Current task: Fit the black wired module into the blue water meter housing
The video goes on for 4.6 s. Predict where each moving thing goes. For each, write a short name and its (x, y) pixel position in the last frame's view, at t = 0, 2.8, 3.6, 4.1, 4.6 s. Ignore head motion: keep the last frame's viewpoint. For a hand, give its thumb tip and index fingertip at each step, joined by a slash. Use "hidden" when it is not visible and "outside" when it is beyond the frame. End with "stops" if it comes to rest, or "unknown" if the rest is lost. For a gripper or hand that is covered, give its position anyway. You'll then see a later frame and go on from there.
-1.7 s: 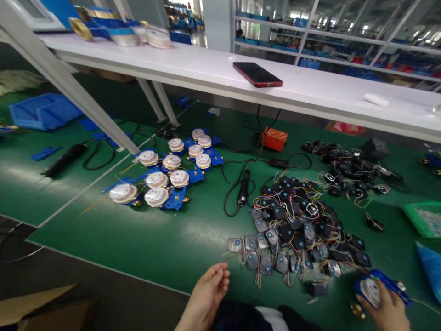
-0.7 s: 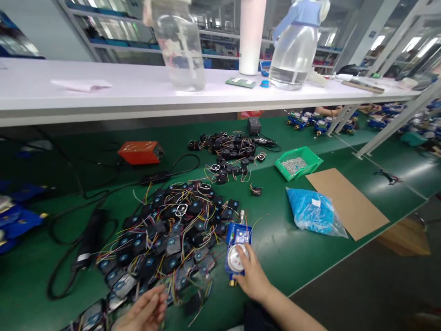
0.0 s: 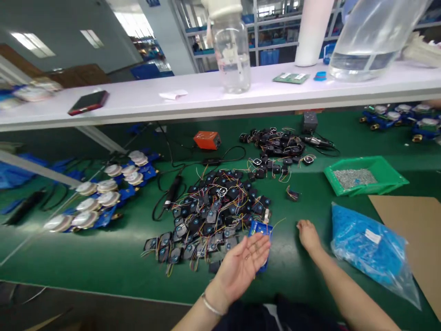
blue water meter housing with white dial: (260, 235) (260, 235) (256, 245) (266, 260) (276, 275)
black wired module with white rim: (293, 195) (295, 221) (291, 217) (294, 219) (312, 286)
left hand: (249, 237)/(262, 236) (235, 256)/(236, 259) (249, 247)/(255, 258) unknown
right hand: (295, 220)/(296, 223) (290, 228)/(304, 218) (272, 249)/(275, 243) (292, 225)/(299, 213) (321, 295)/(311, 276)

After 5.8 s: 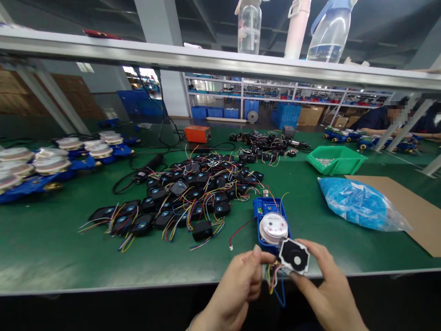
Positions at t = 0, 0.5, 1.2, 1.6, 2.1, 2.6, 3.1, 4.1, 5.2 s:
black wired module with white rim: (294, 257) (314, 233) (314, 233) (318, 229) (322, 234) (331, 248) (318, 293) (289, 319) (313, 269)
left hand: (260, 250)/(272, 264) (297, 274)/(300, 275) (353, 268)/(336, 247) (320, 236)/(317, 225) (332, 244)/(319, 232) (342, 264)/(325, 239) (326, 324)/(313, 273) outside/(291, 314) (316, 291)/(310, 261)
right hand: (297, 268)/(302, 243) (327, 256)/(326, 246) (342, 269)/(336, 269) (362, 253)/(354, 250) (343, 237)/(335, 236) (353, 260)/(348, 256) (342, 286)/(334, 278) (307, 325)/(293, 288) (317, 287)/(311, 249)

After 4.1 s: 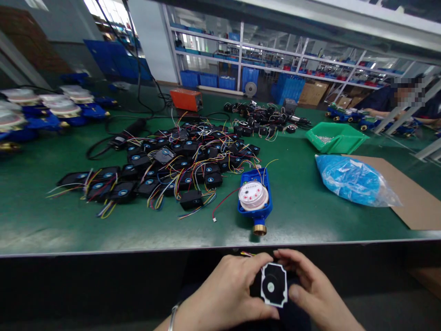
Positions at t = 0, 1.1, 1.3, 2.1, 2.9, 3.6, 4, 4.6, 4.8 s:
black wired module with white rim: (274, 284) (300, 239) (305, 219) (305, 216) (304, 214) (308, 219) (313, 214) (310, 212) (310, 212)
left hand: (277, 322)/(275, 279) (300, 258)/(298, 232) (305, 237)/(306, 233) (299, 231)/(309, 236) (306, 224)/(298, 214) (309, 231)/(304, 220) (309, 236)/(303, 223) (285, 213)/(302, 216) (284, 216)/(301, 220)
right hand: (290, 289)/(279, 256) (301, 254)/(299, 221) (303, 229)/(309, 207) (318, 248)/(311, 247) (325, 215)/(326, 206) (317, 234)/(330, 212) (312, 225)/(319, 203) (309, 244)/(300, 233) (304, 249)/(298, 242)

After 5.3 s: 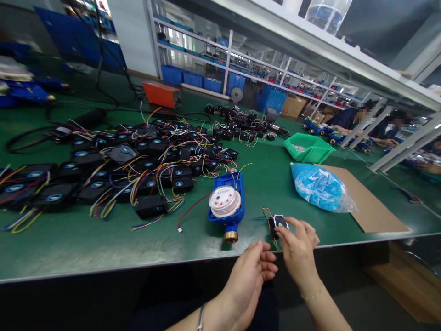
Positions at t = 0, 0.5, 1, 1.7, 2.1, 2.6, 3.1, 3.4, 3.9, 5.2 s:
black wired module with white rim: (279, 224) (279, 224) (282, 222) (282, 222) (283, 223) (283, 223) (283, 223) (284, 224) (302, 239) (304, 234)
left hand: (259, 242)/(269, 246) (259, 241)/(267, 246) (274, 231)/(279, 217) (273, 221)/(276, 220) (274, 223)/(276, 221) (274, 223)/(276, 223) (274, 223)/(275, 224) (277, 223)/(278, 224) (273, 237)/(275, 229) (266, 222)/(276, 220)
right hand: (282, 232)/(277, 231) (284, 239)/(274, 233) (286, 231)/(279, 228) (294, 238)/(289, 230) (290, 239)/(294, 234) (289, 238)/(294, 234) (286, 239)/(287, 234) (284, 239)/(295, 225) (302, 253)/(312, 234) (304, 245)/(310, 228)

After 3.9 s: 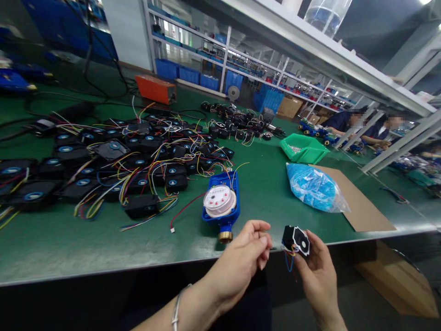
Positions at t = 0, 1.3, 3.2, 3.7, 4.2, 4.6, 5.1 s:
black wired module with white rim: (297, 241) (298, 236) hidden hidden (289, 272) (280, 273) (277, 271)
left hand: (269, 239)/(271, 231) (261, 224)/(271, 221) unknown

